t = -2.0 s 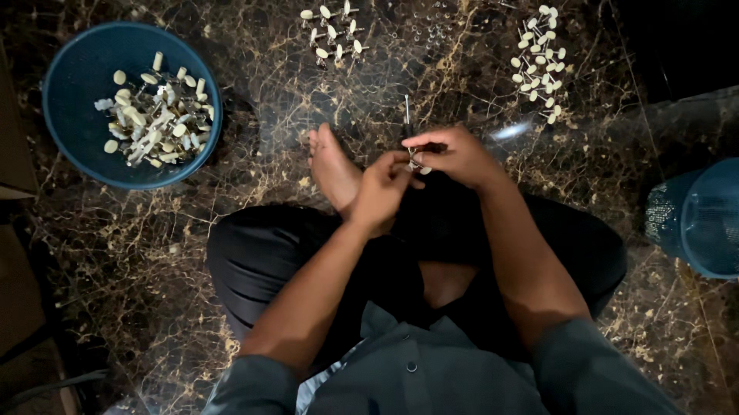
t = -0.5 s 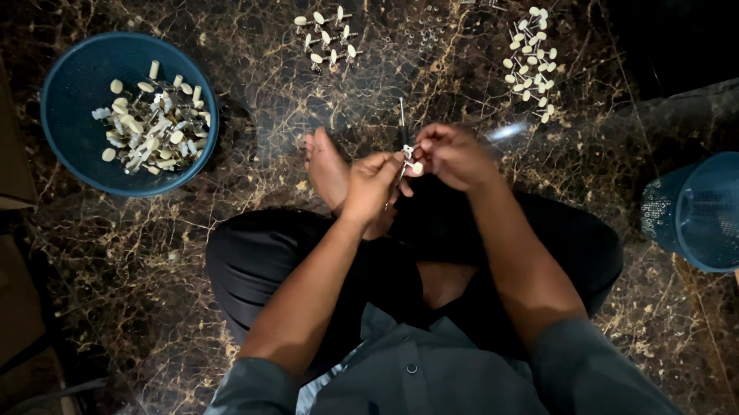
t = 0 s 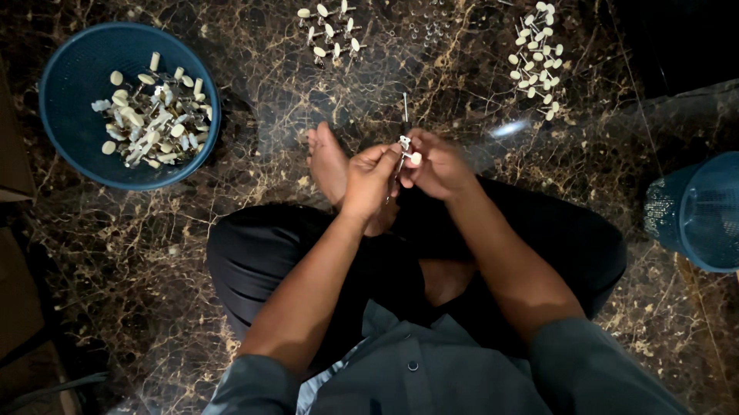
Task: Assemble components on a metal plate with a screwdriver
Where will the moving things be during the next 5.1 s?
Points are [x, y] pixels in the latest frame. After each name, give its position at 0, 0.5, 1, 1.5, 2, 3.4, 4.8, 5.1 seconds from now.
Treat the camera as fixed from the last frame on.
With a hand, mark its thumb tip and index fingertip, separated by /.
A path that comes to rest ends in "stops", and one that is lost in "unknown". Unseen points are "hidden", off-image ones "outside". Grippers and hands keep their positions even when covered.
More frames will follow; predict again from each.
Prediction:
left hand: [396, 147]/[403, 157] [398, 145]/[406, 157] [396, 144]/[404, 157] [396, 143]/[403, 155] [394, 145]/[404, 153] [401, 150]/[401, 140] [397, 156]/[404, 141] [399, 157]/[401, 134]

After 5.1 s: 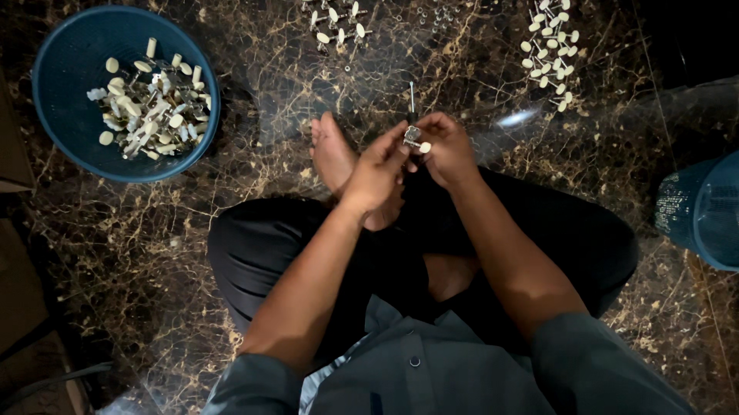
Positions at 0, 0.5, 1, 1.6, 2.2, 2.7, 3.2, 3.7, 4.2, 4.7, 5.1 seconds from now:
metal tuning peg plate with cream knob: [415, 139] [411, 139] [373, 121] [374, 120] [385, 125] [387, 126] [392, 130] [393, 131] [393, 134] [397, 133] [403, 141]
small metal gear: [348, 68] [348, 68] [348, 68] [362, 90] [380, 118] [381, 120] [386, 124] [387, 126] [387, 130] [391, 128] [394, 127]
left hand: [405, 150]/[406, 126] [405, 148]/[408, 124] [379, 132]/[373, 112] [374, 128]/[368, 108] [382, 138]/[381, 120] [386, 136]/[384, 117] [389, 140]/[387, 120] [390, 139]/[389, 122] [392, 140]/[392, 123] [393, 144]/[394, 129] [397, 147]/[397, 131]
right hand: [413, 134]/[418, 123] [413, 125]/[422, 120] [365, 78]/[359, 71] [352, 77]/[356, 73] [394, 123]/[388, 118] [390, 116]/[386, 117] [394, 119]/[393, 123] [394, 123]/[394, 123] [396, 124]/[393, 127] [401, 129]/[398, 126] [401, 131]/[398, 135]

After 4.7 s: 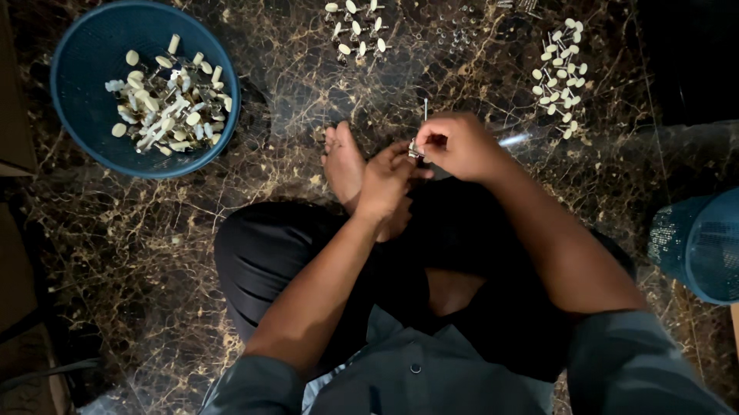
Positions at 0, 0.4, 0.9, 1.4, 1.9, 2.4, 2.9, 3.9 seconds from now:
tiny screw: hidden hidden hidden hidden hidden [445, 109] [435, 133] [418, 144]
right hand: [423, 148]/[420, 145] [423, 150]/[419, 154] [436, 144]/[428, 145] [464, 99]/[461, 92] [435, 97]/[427, 93] [452, 105]/[449, 99] [445, 126]/[442, 128] [428, 143]/[422, 141]

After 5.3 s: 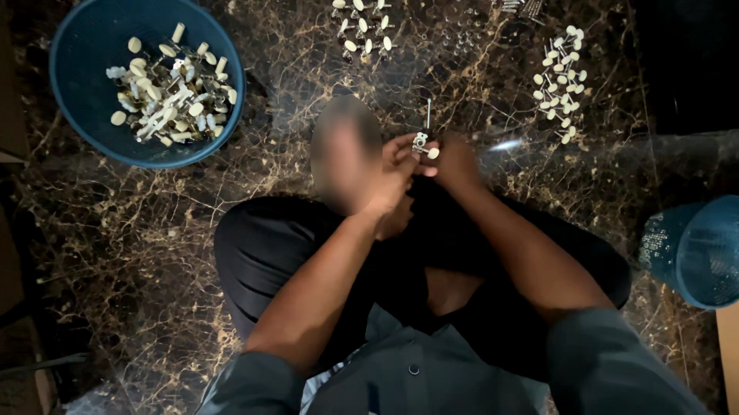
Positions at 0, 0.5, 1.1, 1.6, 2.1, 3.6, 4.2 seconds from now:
metal tuning peg plate with cream knob: [423, 145] [422, 143] [420, 142] [419, 142] [422, 143] [410, 142] [407, 140]
screwdriver with black handle: [428, 127] [461, 120] [483, 153] [459, 160] [457, 160] hidden hidden
small metal gear: [420, 139] [419, 137] [417, 136] [416, 137] [418, 137] [407, 139] [404, 137]
right hand: [423, 156]/[433, 150] [463, 138]/[465, 126] [486, 155]/[476, 138] [463, 162]/[449, 152] [459, 164]/[448, 150] [447, 150]/[435, 137] [416, 151]/[424, 128]

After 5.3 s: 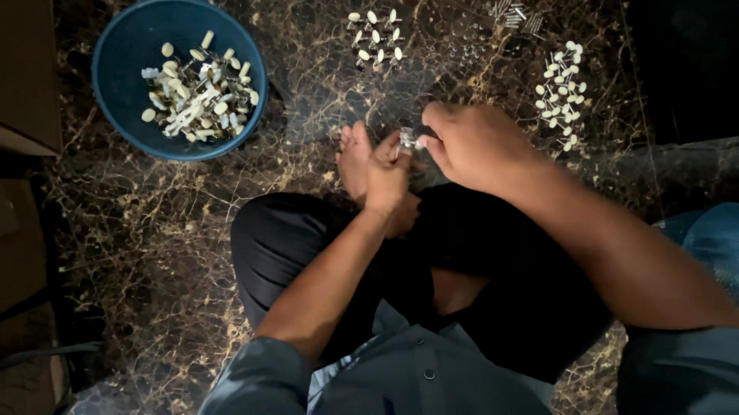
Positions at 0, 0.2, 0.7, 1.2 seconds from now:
left hand: [404, 156]/[398, 135] [414, 160]/[415, 135] [413, 153]/[417, 133] [410, 158]/[408, 136]
right hand: [430, 144]/[434, 133] [426, 138]/[433, 135] [417, 126]/[439, 126] [424, 143]/[428, 114]

